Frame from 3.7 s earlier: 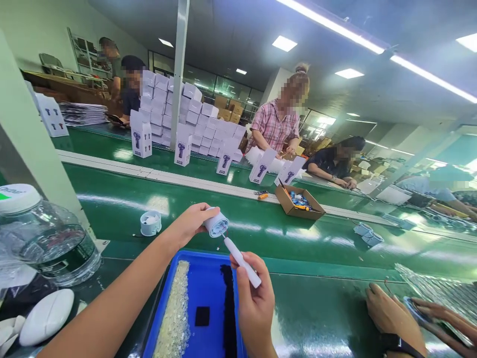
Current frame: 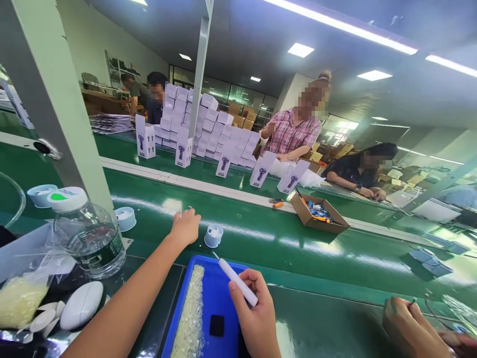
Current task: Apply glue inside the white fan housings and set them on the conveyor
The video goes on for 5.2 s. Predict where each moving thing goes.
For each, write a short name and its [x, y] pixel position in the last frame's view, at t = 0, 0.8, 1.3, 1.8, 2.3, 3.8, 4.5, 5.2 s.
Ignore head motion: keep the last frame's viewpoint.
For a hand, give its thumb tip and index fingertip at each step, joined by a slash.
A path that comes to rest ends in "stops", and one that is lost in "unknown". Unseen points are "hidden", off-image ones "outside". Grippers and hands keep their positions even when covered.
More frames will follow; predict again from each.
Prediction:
white glue applicator: [237, 281] [224, 280] [237, 288] [252, 271] [250, 274] [258, 271] [260, 272] [221, 290]
white fan housing: [206, 206] [219, 213] [217, 208] [220, 208] [219, 207] [227, 214] [237, 231] [212, 213]
left hand: [192, 229]/[200, 224] [226, 224]/[219, 208] [226, 215]/[216, 202] [228, 216]/[218, 202] [227, 215]/[217, 201] [231, 204]/[228, 211] [240, 215]/[230, 223] [219, 200]/[210, 207]
right hand: [233, 281]/[236, 283] [222, 282]/[221, 277] [232, 279]/[233, 290] [252, 268]/[249, 260] [250, 267]/[248, 260] [261, 275]/[259, 268] [262, 274]/[260, 266] [221, 288]/[219, 283]

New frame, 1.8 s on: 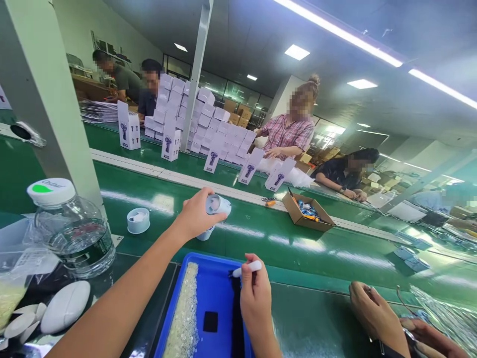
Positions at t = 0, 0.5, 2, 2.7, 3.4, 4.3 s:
white glue applicator: [247, 268] [246, 271] [254, 268] [256, 269] [217, 288] [227, 283]
white fan housing: [218, 206] [217, 205] [223, 212] [233, 229] [211, 210] [210, 211]
left hand: [225, 214]/[215, 200] [224, 213]/[214, 199] [228, 201]/[225, 209] [238, 213]/[227, 221] [217, 197]/[207, 205] [216, 199]/[206, 204]
right hand: [247, 265]/[244, 258] [246, 265]/[243, 258] [257, 272]/[255, 265] [258, 271]/[255, 263] [217, 285]/[215, 281] [224, 283]/[223, 282]

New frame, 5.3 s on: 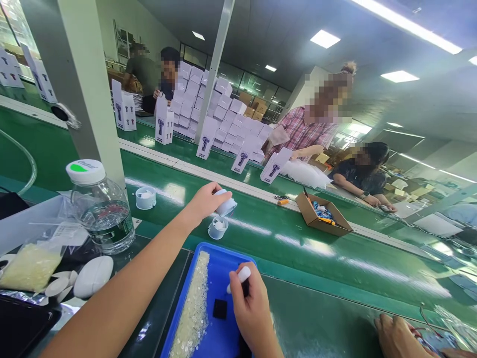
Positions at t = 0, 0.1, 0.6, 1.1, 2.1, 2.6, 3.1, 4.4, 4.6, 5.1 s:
white glue applicator: [239, 278] [240, 274] [239, 276] [270, 263] [249, 264] [262, 265] [276, 266] [251, 270] [241, 271] [234, 274]
white fan housing: [225, 203] [226, 203] [231, 208] [244, 221] [259, 238] [271, 240] [292, 237] [257, 235] stops
white fan housing: [218, 228] [218, 228] [218, 228] [218, 228] [218, 228] [218, 228] [218, 228] [212, 193] [214, 192] [224, 199]
left hand: [232, 193]/[222, 197] [232, 193]/[223, 198] [239, 196]/[229, 202] [254, 208]/[243, 213] [268, 211]/[245, 225] [293, 234]/[270, 255] [315, 243]/[289, 235] [221, 188]/[211, 193] [222, 187]/[211, 192] [231, 193]/[218, 197]
right hand: [233, 272]/[234, 283] [234, 271]/[235, 283] [239, 271]/[238, 274] [270, 263]/[270, 258] [246, 268]/[231, 262] [259, 279]/[252, 260] [274, 272]/[267, 246] [249, 267]/[246, 266] [238, 269]/[236, 268] [250, 252]/[251, 244]

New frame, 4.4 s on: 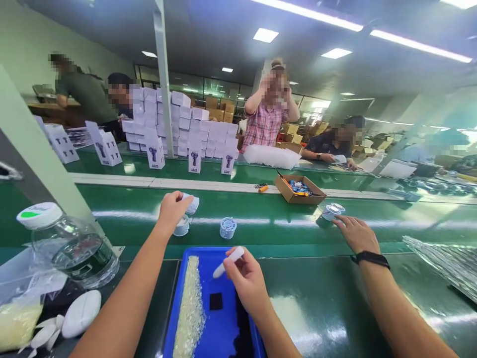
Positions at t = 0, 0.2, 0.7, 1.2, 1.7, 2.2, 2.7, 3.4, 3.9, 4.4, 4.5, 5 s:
white glue applicator: [229, 262] [222, 265] [220, 271] [218, 266] [219, 270] [238, 255] [238, 255] [236, 257] [232, 260] [227, 260] [223, 265] [232, 263]
white fan housing: [190, 204] [189, 202] [195, 207] [195, 204] [189, 204] [187, 204] [186, 205] [192, 210] [195, 206] [198, 207] [202, 209] [214, 218]
left hand: [191, 197]/[183, 204] [191, 196]/[182, 203] [199, 199]/[189, 206] [200, 195]/[192, 202] [193, 193]/[185, 199] [191, 192]/[185, 199] [192, 193]/[184, 200] [197, 197]/[186, 203] [198, 195]/[189, 204] [205, 194]/[196, 204] [209, 194]/[198, 205] [220, 201]/[214, 210]
right hand: [225, 259]/[225, 260] [219, 265]/[219, 265] [231, 247]/[230, 239] [217, 267]/[216, 265] [216, 270]/[217, 270] [234, 254]/[236, 247] [234, 255]/[236, 249] [233, 257]/[233, 252] [229, 260]/[229, 259] [224, 262]/[224, 264] [220, 266]/[221, 271] [230, 269]/[228, 259]

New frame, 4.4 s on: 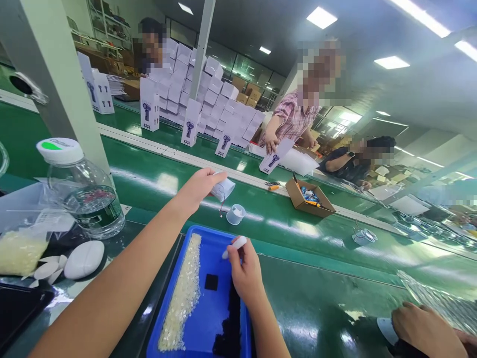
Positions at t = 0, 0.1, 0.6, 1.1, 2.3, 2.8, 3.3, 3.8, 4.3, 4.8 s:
white glue applicator: [234, 247] [229, 250] [243, 251] [264, 243] [259, 233] [342, 246] [306, 235] [256, 244] [224, 249] [224, 249]
white fan housing: [222, 187] [225, 190] [233, 202] [246, 212] [276, 187] [250, 213] [250, 213] [250, 213] [250, 213] hidden
white fan housing: [236, 214] [236, 214] [236, 214] [236, 214] [236, 214] [244, 206] [238, 191] [231, 187] [240, 182] [240, 178]
left hand: [231, 176]/[217, 184] [235, 177]/[220, 185] [242, 187]/[232, 194] [253, 195]/[243, 202] [280, 187]/[249, 171] [266, 222]/[272, 208] [274, 201]/[278, 188] [243, 185]/[246, 167] [243, 184]/[244, 166] [244, 182]/[243, 163]
right hand: [231, 247]/[229, 249] [227, 250]/[225, 255] [240, 256]/[240, 246] [263, 246]/[263, 236] [265, 239]/[246, 233] [382, 278]/[366, 262] [359, 268]/[337, 257] unknown

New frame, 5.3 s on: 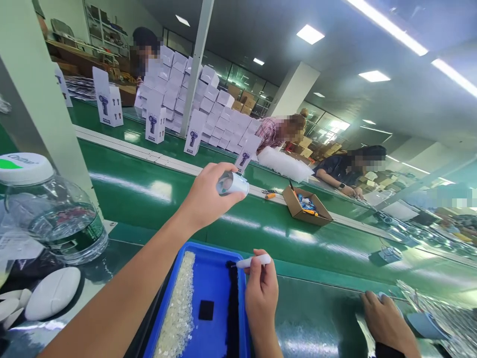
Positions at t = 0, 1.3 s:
white glue applicator: [253, 262] [242, 260]
right hand: [255, 258]/[250, 253] [243, 260]/[238, 255]

